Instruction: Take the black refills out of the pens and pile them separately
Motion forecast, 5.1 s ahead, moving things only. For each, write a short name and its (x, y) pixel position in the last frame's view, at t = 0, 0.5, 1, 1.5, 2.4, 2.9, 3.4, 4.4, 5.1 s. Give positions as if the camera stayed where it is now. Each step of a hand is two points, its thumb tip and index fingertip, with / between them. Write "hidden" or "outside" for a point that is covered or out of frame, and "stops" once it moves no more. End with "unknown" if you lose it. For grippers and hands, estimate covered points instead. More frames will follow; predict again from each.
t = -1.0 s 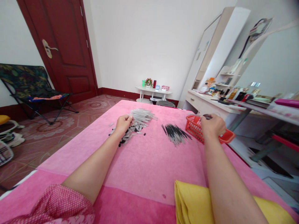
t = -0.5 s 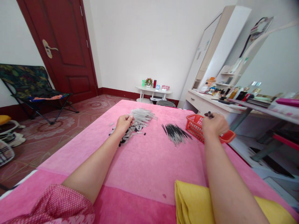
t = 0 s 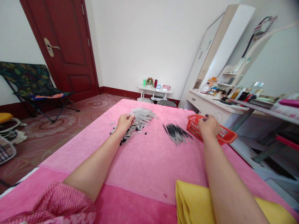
translucent pen barrel: hidden (142, 126) (145, 126) (147, 125) (154, 126) (159, 130) (159, 129) (155, 122) (151, 123)
left hand: (135, 115)/(136, 119) (143, 126)/(143, 126) (144, 130)/(145, 131) (146, 127)/(147, 119) (161, 131)/(159, 134) (166, 138)/(162, 140) (165, 138)/(162, 141) (156, 129)/(158, 129) (150, 127)/(153, 125)
right hand: (200, 120)/(205, 116) (160, 129)/(156, 124) (150, 132)/(146, 125) (156, 125)/(154, 122) (177, 106)/(172, 107) (203, 109)/(198, 120) (198, 115)/(199, 122) (176, 114)/(174, 114) (169, 130)/(169, 130)

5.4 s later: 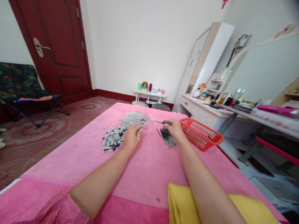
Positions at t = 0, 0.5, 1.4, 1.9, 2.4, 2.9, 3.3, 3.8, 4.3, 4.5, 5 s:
translucent pen barrel: (143, 126) (145, 128) (128, 120) (145, 128) (148, 130) stops
left hand: (141, 130)/(143, 127) (141, 132)/(144, 129) (131, 124)/(134, 122) (141, 132)/(145, 130) (142, 135)/(146, 133) stops
right hand: (166, 125)/(162, 123) (167, 122)/(162, 122) (141, 137)/(137, 133) (153, 131)/(151, 130) (156, 128)/(155, 126) (157, 128)/(155, 126) (156, 128)/(155, 127) (157, 126)/(160, 128) (157, 126)/(158, 127) (158, 124)/(159, 129) (156, 128)/(157, 127)

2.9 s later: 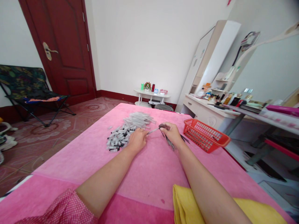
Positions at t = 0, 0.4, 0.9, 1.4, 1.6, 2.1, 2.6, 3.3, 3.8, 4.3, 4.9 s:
left hand: (146, 136)/(149, 135) (146, 136)/(150, 134) (147, 136)/(150, 135) (146, 137)/(150, 135) (146, 137)/(150, 135) (147, 137)/(150, 135) (146, 137)/(149, 137) (147, 138)/(148, 138) (147, 138)/(148, 139) stops
right hand: (161, 129)/(159, 127) (160, 129)/(159, 127) (162, 126)/(164, 129) (161, 127)/(162, 127) (162, 125)/(163, 129) (160, 129)/(161, 127) (160, 130)/(159, 129) (160, 131)/(158, 130) (159, 130)/(160, 134) (158, 130)/(160, 137) (161, 133)/(158, 132)

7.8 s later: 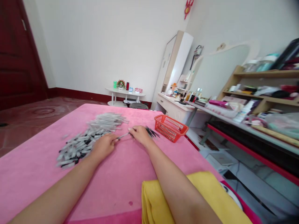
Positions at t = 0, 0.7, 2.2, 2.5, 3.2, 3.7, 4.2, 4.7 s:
translucent pen barrel: (123, 136) (122, 137) (123, 141) (122, 141) (118, 135) (117, 137) (118, 133) (118, 132)
grey pen cap: hidden hidden hidden hidden hidden hidden (97, 129) (103, 131)
left hand: (116, 140)/(118, 142) (116, 140)/(118, 141) (152, 137)/(148, 135) (124, 147)/(124, 147) (95, 128)/(99, 124) (91, 133)/(90, 132) (100, 131)/(103, 126) (103, 132)/(108, 129)
right hand: (128, 129)/(130, 135) (126, 131)/(130, 135) (121, 142)/(123, 141) (122, 142)/(122, 142) (124, 136)/(123, 140) (123, 137)/(123, 141) (124, 136)/(122, 138) (125, 136)/(121, 133)

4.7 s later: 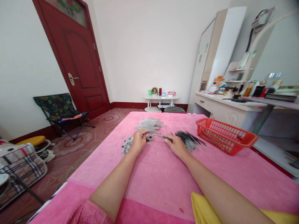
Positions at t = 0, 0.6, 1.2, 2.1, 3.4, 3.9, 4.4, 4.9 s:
translucent pen barrel: (159, 136) (159, 136) (160, 138) (196, 117) hidden hidden hidden hidden
grey pen cap: (148, 134) (153, 136) (155, 138) (189, 121) hidden hidden hidden hidden
translucent pen barrel: hidden hidden hidden hidden hidden (138, 130) (148, 134) (148, 135)
left hand: (147, 135)/(151, 133) (153, 135)/(154, 139) (156, 138)/(155, 138) (146, 129)/(147, 127) (135, 132)/(138, 129) (138, 132)/(139, 132) (146, 139)/(150, 136) (145, 138)/(149, 136)
right hand: (166, 140)/(162, 137) (167, 139)/(163, 137) (167, 138)/(163, 138) (203, 113)/(207, 103) (192, 125)/(189, 124) (179, 139)/(180, 139) (176, 138)/(173, 138) (176, 136)/(172, 135)

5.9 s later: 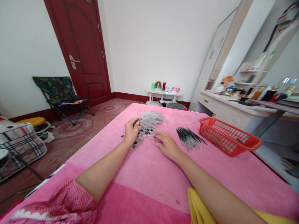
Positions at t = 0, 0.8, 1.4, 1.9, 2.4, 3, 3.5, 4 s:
translucent pen barrel: (138, 121) (132, 111) (138, 116) (138, 118) (140, 122) (152, 130) (154, 133) (154, 133)
pile of grey and black pen caps: (139, 134) (132, 134) (140, 135) (146, 136) (150, 136) stops
left hand: (139, 122)/(141, 119) (135, 112)/(137, 108) (140, 118)/(142, 114) (140, 119)/(143, 116) (142, 123)/(146, 120) (149, 134)/(153, 131) (150, 135)/(155, 134) (151, 135)/(155, 134)
right hand: (158, 143)/(154, 138) (127, 155)/(123, 149) (143, 143)/(141, 141) (139, 147)/(132, 145) (148, 143)/(142, 144) (163, 131)/(163, 129) (158, 135)/(159, 132) (158, 136)/(158, 133)

